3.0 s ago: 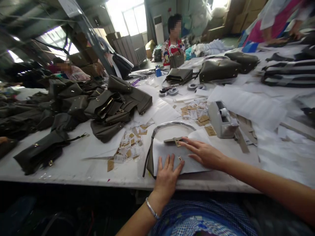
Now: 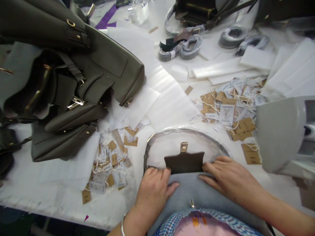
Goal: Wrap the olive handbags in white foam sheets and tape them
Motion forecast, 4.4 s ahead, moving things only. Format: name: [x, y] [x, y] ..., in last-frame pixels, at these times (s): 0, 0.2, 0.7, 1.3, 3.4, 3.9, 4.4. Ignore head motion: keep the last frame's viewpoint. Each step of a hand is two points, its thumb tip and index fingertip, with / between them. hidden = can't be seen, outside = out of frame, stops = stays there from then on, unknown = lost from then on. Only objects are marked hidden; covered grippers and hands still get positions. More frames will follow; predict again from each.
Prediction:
olive handbag: [188, 191] [188, 194] [192, 201] [192, 222] [184, 181] stops
thin white foam sheet: [190, 190] [190, 190] [197, 190] [204, 175] stops
rectangular white foam pad: [218, 68] [218, 68] [218, 68] [218, 68] hidden [196, 187] [188, 194]
left hand: [179, 183]/[169, 174] [177, 182]/[177, 172] [193, 235]/[194, 201] outside/[195, 210] unknown
right hand: [200, 176]/[209, 175] [200, 175]/[209, 175] [201, 175]/[208, 173] [197, 195]/[182, 186] [216, 69]/[207, 64] [211, 221]/[196, 197] outside/[181, 226]

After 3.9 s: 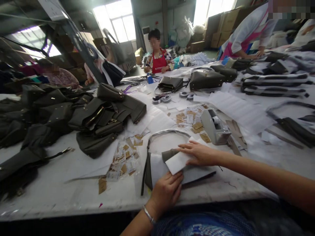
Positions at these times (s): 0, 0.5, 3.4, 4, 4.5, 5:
rectangular white foam pad: [180, 160] [177, 167] stops
right hand: [186, 163]/[175, 150] [178, 182]/[169, 163] [231, 124]/[232, 124] [232, 131]/[234, 129] [235, 131]/[237, 133] [248, 135]/[244, 133]

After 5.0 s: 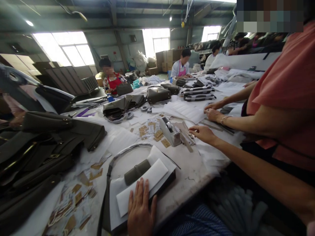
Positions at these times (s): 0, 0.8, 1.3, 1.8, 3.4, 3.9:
olive handbag: [140, 184] [140, 184] [140, 184] [139, 182] [143, 180] [138, 196]
thin white foam sheet: [157, 157] [157, 157] [157, 157] [154, 156] [152, 158] [148, 173]
rectangular white foam pad: [143, 187] [143, 187] [143, 187] [140, 182] [141, 183] [138, 204]
left hand: [152, 195]/[147, 181] [153, 196]/[148, 181] [149, 198]/[149, 181] [152, 197]/[146, 181] [135, 206]/[140, 184] [132, 224]/[138, 203]
right hand: [189, 131]/[188, 131] [209, 141]/[208, 142] [183, 185]/[180, 184] [174, 180]/[170, 171] unknown

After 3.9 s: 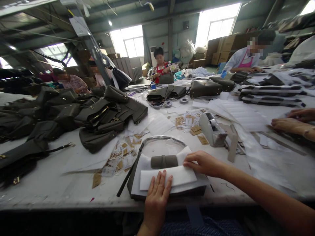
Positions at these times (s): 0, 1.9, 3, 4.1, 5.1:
long white foam strip: hidden outside [185, 193] [144, 204] [144, 204]
left hand: [163, 188]/[171, 176] [168, 193]/[179, 179] [165, 194]/[173, 175] [184, 188]/[188, 175] [182, 191]/[185, 178]
right hand: [184, 163]/[185, 168] outside [186, 204]/[178, 199] [198, 183]/[190, 177] [174, 147]/[175, 146]

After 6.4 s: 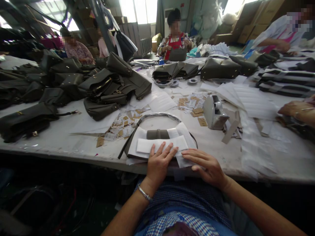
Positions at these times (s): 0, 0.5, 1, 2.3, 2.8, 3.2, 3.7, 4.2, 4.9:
piece of clear tape: [182, 159] [181, 150] [176, 143] hidden hidden hidden hidden hidden hidden
piece of clear tape: [179, 174] [179, 174] [179, 174] [179, 178] [185, 183] [189, 173] [175, 139] [175, 137] hidden
left hand: [170, 156]/[178, 148] [180, 161]/[178, 148] [176, 156]/[179, 148] [177, 158]/[179, 149] [176, 157]/[179, 148] [176, 158]/[179, 150] [173, 155]/[177, 148] [172, 154]/[179, 147] [170, 154]/[178, 147]
right hand: [190, 166]/[182, 156] [185, 158]/[181, 149] [175, 142]/[169, 135] [184, 174]/[176, 171] [197, 193]/[184, 189] [197, 173]/[185, 172] [177, 143]/[177, 144] [176, 140]/[178, 140] [221, 102]/[217, 104]

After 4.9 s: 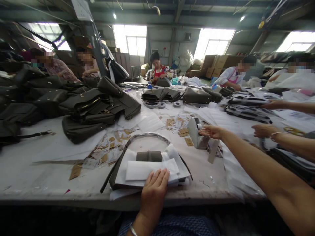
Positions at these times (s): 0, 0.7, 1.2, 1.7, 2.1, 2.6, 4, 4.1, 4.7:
narrow strip of clear tape: hidden [211, 153] [212, 153] [206, 157] [172, 171] [169, 177] [166, 165] stops
left hand: [161, 181]/[170, 172] [163, 181]/[170, 172] [164, 181]/[170, 172] [164, 182]/[169, 173] [166, 182]/[169, 173] [166, 181]/[169, 173] [167, 184]/[170, 175] stops
right hand: [202, 124]/[199, 126] [208, 147]/[209, 149] [214, 144]/[215, 147] [208, 159]/[208, 159] [177, 180]/[182, 176] [176, 185]/[179, 182] [165, 165]/[165, 157] [165, 162]/[165, 154] [163, 162]/[162, 155]

